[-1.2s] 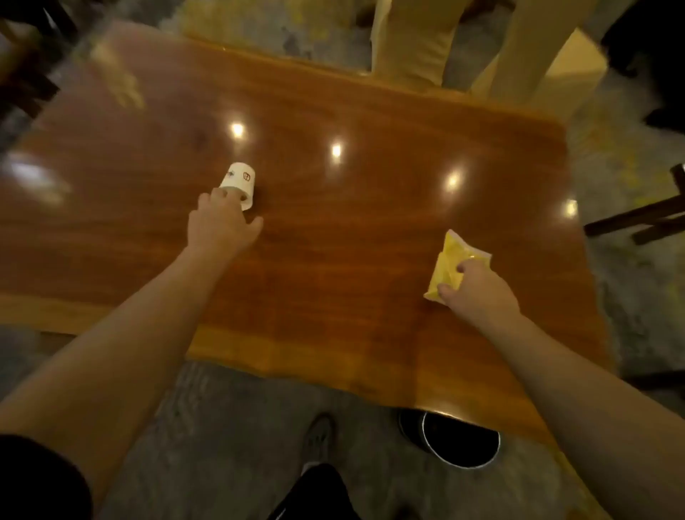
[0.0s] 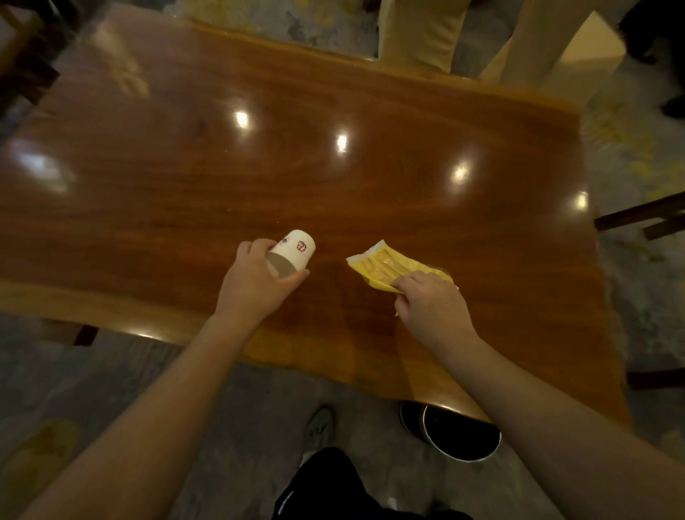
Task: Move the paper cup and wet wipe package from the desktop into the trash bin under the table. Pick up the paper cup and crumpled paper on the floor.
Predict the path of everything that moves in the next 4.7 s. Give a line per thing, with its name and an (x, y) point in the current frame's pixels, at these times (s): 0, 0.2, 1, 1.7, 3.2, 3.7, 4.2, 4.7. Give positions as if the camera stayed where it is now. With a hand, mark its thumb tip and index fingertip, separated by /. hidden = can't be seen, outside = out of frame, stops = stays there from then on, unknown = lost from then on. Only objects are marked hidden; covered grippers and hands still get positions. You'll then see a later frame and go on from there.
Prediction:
white paper cup with red print: (291, 253) (324, 299) outside (496, 487) hidden hidden hidden hidden
yellow wet wipe package: (398, 271) (434, 296) outside (537, 488) hidden hidden hidden hidden
left hand: (307, 271)/(274, 242) (338, 312)/(296, 280) outside (489, 473)/(473, 476) outside/(673, 462) (668, 268)/(649, 268) (579, 232)/(578, 233) (527, 237)/(523, 239)
right hand: (399, 293)/(395, 283) (436, 320)/(429, 306) outside (539, 481)/(539, 491) outside outside/(682, 266) (581, 217)/(580, 220) (515, 232)/(506, 230)

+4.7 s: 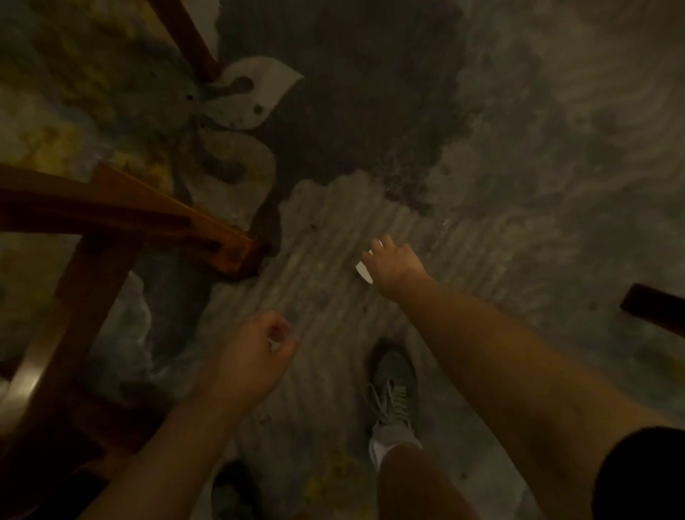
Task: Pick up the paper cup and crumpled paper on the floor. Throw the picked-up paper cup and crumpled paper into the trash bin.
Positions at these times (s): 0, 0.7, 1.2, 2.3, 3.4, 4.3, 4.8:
white paper cup with red print: (368, 269) (411, 242) outside outside outside hidden hidden
left hand: (296, 338)/(291, 335) (347, 241)/(333, 237) outside outside outside unknown
right hand: (377, 271)/(369, 253) (424, 263)/(421, 222) outside outside unknown

